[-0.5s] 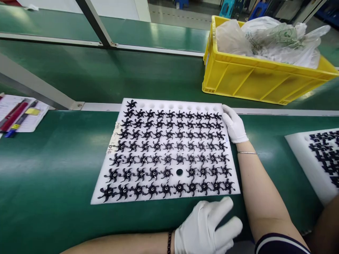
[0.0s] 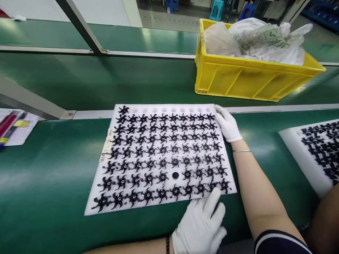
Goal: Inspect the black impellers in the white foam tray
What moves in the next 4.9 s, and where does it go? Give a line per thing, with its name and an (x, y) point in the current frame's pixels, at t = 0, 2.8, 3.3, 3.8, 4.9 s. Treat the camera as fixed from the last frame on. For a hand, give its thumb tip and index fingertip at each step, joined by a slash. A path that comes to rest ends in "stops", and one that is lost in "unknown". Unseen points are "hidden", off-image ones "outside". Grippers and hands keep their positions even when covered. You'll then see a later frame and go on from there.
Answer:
white foam tray of impellers: (165, 153) (166, 159) (165, 157) (172, 152) (155, 163)
right hand: (216, 113)/(214, 106) (215, 118)/(213, 114) (216, 118)/(213, 116) (218, 124)/(214, 114) (229, 175)/(227, 158)

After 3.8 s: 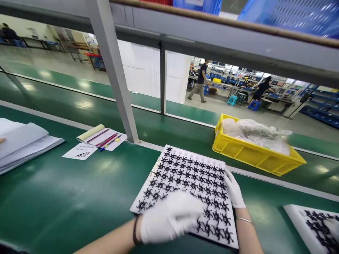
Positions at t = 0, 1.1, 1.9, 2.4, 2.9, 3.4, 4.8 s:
white foam tray of impellers: (190, 189) (181, 189) (182, 182) stops
left hand: (194, 221)/(200, 211) (147, 176)/(154, 167) (157, 157)/(160, 156) stops
right hand: (226, 176)/(224, 169) (231, 219)/(231, 208) (206, 191)/(208, 184) (181, 194)/(191, 177) (172, 203)/(175, 192) (166, 212)/(165, 201) (190, 209)/(188, 200)

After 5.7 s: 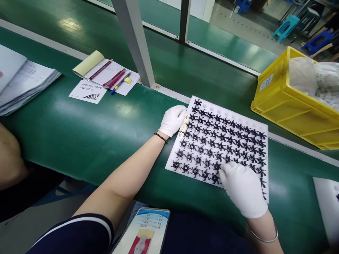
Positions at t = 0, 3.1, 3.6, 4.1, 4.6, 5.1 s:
black impeller: hidden (209, 153) (215, 161) (209, 159) (211, 170) (214, 159)
left hand: (184, 111)/(189, 112) (228, 172)/(225, 148) (237, 165)/(233, 156) (230, 154)/(228, 168) (239, 167)/(245, 173) (234, 171)/(232, 153)

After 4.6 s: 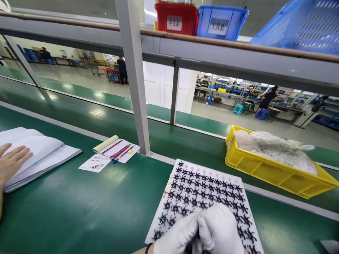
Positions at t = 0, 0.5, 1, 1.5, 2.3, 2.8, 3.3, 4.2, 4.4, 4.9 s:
black impeller: (196, 236) (197, 217) (196, 207) (197, 209) (199, 210) (199, 208) (198, 206) (194, 214) (194, 209) (196, 211)
left hand: (201, 213)/(216, 224) (207, 224)/(206, 205) (200, 211)/(199, 199) (194, 211)/(199, 197) (199, 210)/(200, 199) (196, 206)/(200, 202) (196, 206)/(197, 195) (197, 217)/(194, 190) (193, 215)/(193, 188) (191, 216)/(196, 190)
right hand: (203, 218)/(203, 227) (209, 206)/(207, 215) (212, 197)/(209, 202) (194, 213)/(197, 202) (198, 215)/(202, 211) (202, 212)/(204, 218) (212, 204)/(205, 200) (199, 213)/(199, 219) (201, 209)/(207, 222) (195, 224)/(197, 196)

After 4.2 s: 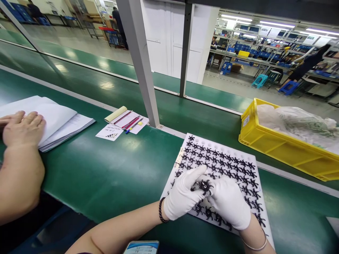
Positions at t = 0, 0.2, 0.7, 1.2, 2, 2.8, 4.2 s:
black impeller: (204, 186) (205, 182) (207, 185) (209, 186) (208, 179) (208, 185) (225, 201)
left hand: (208, 190)/(206, 166) (204, 187)/(205, 164) (201, 187)/(209, 167) (203, 191)/(210, 170) (207, 186)/(206, 174) (204, 178)/(205, 170) (179, 148)/(182, 146)
right hand: (210, 186)/(209, 190) (213, 184)/(217, 194) (208, 198)/(209, 172) (206, 196)/(208, 174) (214, 182)/(212, 167) (207, 189)/(204, 177) (220, 204)/(228, 203)

